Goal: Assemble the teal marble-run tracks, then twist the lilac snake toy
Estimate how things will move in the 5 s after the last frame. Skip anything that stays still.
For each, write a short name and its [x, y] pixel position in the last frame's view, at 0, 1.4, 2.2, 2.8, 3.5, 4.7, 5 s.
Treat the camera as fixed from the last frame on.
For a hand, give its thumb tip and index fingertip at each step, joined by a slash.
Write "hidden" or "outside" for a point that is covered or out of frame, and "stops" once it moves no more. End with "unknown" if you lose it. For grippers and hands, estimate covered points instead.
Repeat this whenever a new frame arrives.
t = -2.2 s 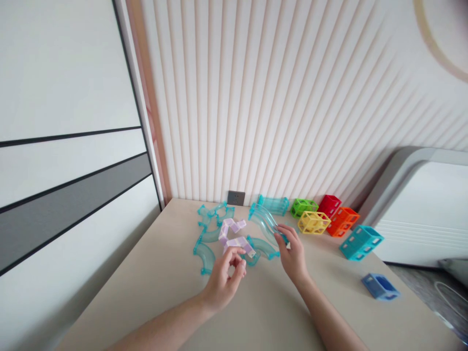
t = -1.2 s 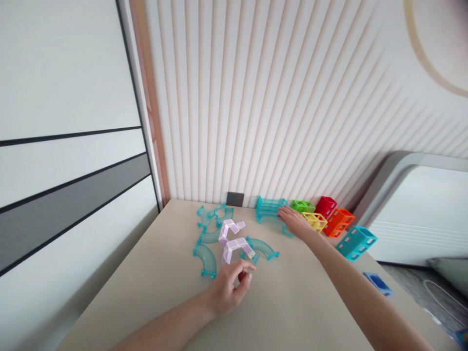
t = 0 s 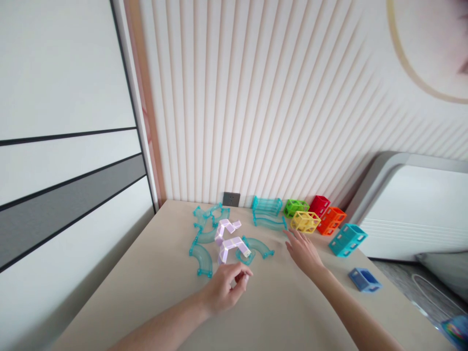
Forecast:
small teal ring connector: [245, 256] [245, 256] [245, 256] [245, 256] [243, 261] [252, 267] [250, 268]
left hand: [247, 277]/[252, 279] [247, 280]/[252, 282] [247, 283]/[253, 287] [248, 284]/[258, 278] [237, 272]/[240, 275] [246, 259]/[248, 273] [250, 274]/[251, 275]
right hand: [289, 242]/[283, 232] [289, 230]/[285, 224] [281, 225]/[276, 227] [276, 227]/[272, 234] [265, 231]/[260, 241] [259, 248]/[252, 253] [258, 252]/[248, 252]

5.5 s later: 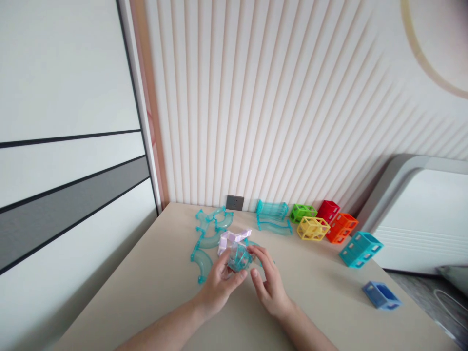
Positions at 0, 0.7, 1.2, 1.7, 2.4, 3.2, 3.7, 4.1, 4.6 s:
left hand: [245, 270]/[246, 252] [246, 281]/[246, 256] [243, 272]/[243, 268] [240, 271]/[239, 254] [237, 264]/[241, 251] [241, 273]/[238, 257] [240, 273]/[240, 255] [241, 275]/[238, 266] [240, 270]/[239, 262]
right hand: [253, 270]/[249, 249] [246, 278]/[244, 248] [243, 276]/[245, 247] [245, 275]/[250, 247] [246, 273]/[250, 249] [249, 272]/[250, 253] [251, 273]/[252, 255] [249, 275]/[251, 253] [247, 275]/[248, 251]

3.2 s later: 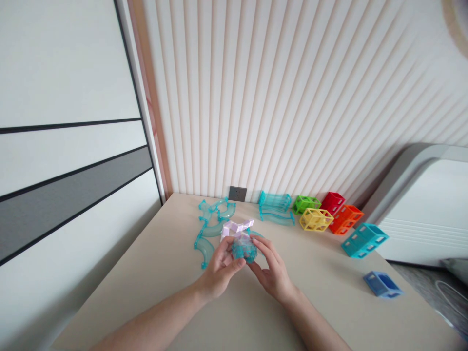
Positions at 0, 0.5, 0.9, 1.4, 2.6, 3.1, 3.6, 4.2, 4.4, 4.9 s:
small teal ring connector: [244, 250] [245, 252] [245, 252] [245, 251] [245, 245] [243, 241] stops
left hand: [243, 260]/[241, 245] [243, 260]/[243, 243] [244, 262]/[241, 253] [243, 257]/[241, 250] [245, 254]/[246, 238] [240, 247]/[236, 226] [237, 242]/[234, 227] [240, 244]/[236, 229] [237, 244]/[236, 229] [234, 238]/[235, 227]
right hand: [251, 259]/[253, 241] [254, 260]/[255, 243] [251, 262]/[253, 242] [249, 262]/[251, 239] [246, 264]/[255, 232] [248, 257]/[253, 231] stops

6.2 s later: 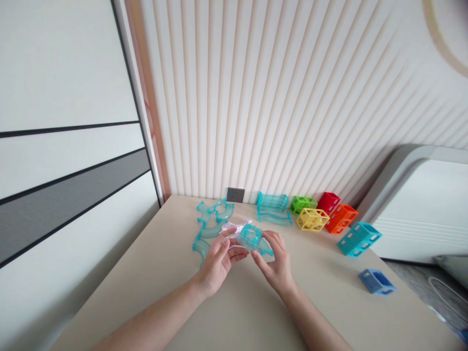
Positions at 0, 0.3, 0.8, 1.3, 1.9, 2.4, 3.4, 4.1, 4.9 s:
small teal ring connector: [250, 237] [287, 221] [313, 238] [316, 240] stops
lilac snake toy: [233, 232] [233, 232] [233, 232] [233, 232] [236, 234] [238, 238] [174, 215] [176, 224] [176, 224]
curved teal track: [264, 247] [264, 247] [264, 247] [264, 247] [259, 237] [262, 241] [262, 243] [261, 240] [262, 230]
curved teal track: [202, 250] [202, 250] [202, 250] [202, 250] [202, 250] [202, 250] [202, 250] [202, 250] [243, 242]
left hand: [230, 239]/[236, 230] [227, 239]/[235, 239] [228, 241]/[237, 245] [252, 285]/[259, 285] [235, 251]/[238, 235] [237, 262]/[238, 234] [168, 228]/[170, 214] [186, 243]/[198, 231] [226, 257]/[231, 240]
right hand: [253, 250]/[258, 235] [287, 233]/[294, 225] [312, 243]/[318, 246] [315, 247]/[328, 247] [258, 242]/[256, 232] [264, 248]/[255, 236] [262, 247]/[256, 238] [261, 246]/[256, 238] [260, 241]/[257, 233]

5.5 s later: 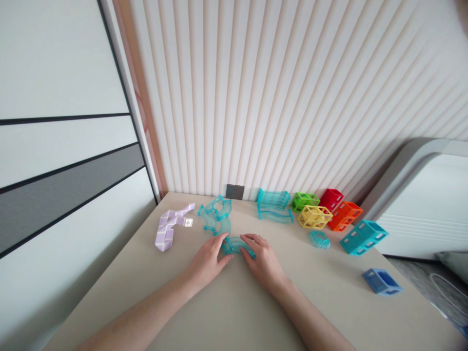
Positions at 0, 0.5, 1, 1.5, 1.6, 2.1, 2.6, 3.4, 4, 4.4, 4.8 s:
curved teal track: [241, 244] [240, 245] [239, 243] [240, 243] [240, 243] [238, 242] [244, 241] [251, 238] stops
curved teal track: [238, 248] [240, 249] [238, 247] [239, 247] [239, 247] [238, 247] [243, 245] [251, 242] stops
curved teal track: [224, 227] [224, 227] [224, 227] [224, 227] [224, 227] [224, 227] [227, 228] [225, 236] [226, 237] [228, 239] [229, 242]
left hand: [228, 254]/[229, 235] [225, 252]/[227, 235] [226, 254]/[225, 236] [224, 253]/[222, 242] [224, 252]/[222, 242] [224, 253]/[222, 240] [224, 255]/[225, 239] [218, 248]/[222, 241] [216, 249]/[222, 246] stops
right hand: [244, 248]/[238, 237] [245, 258]/[246, 232] [247, 254]/[249, 235] [248, 255]/[253, 235] [248, 254]/[252, 239] [248, 254]/[250, 236] [256, 249]/[257, 234] [261, 246]/[263, 231] stops

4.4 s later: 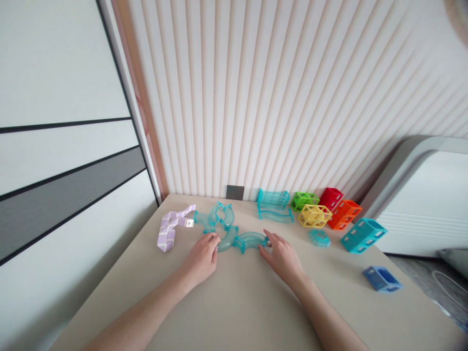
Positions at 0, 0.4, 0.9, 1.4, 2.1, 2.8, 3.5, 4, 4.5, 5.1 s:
curved teal track: [252, 238] [252, 236] [250, 235] [244, 238] [247, 240] [239, 256] [238, 259] [240, 262] [242, 261] [243, 261]
curved teal track: [251, 242] [251, 241] [249, 240] [242, 243] [246, 244] [238, 261] [237, 264] [238, 267] stops
curved teal track: [228, 239] [229, 242] [230, 245] [230, 247] [228, 250] [235, 243] [238, 242] [240, 246] [240, 245] [243, 239]
left hand: [213, 248]/[222, 245] [215, 248]/[224, 244] [220, 253]/[225, 230] [228, 261]/[227, 231] [215, 247]/[224, 234] [234, 262]/[236, 242] [232, 276]/[241, 250] [230, 280]/[242, 253] [230, 273]/[239, 254] [231, 273]/[240, 252]
right hand: [263, 245]/[263, 231] [261, 243]/[262, 228] [259, 243]/[260, 228] [251, 247]/[253, 233] [256, 248]/[255, 231] [256, 247]/[249, 236] [246, 237]/[236, 227] [246, 240]/[239, 232] [246, 245]/[244, 242] [260, 233]/[256, 237]

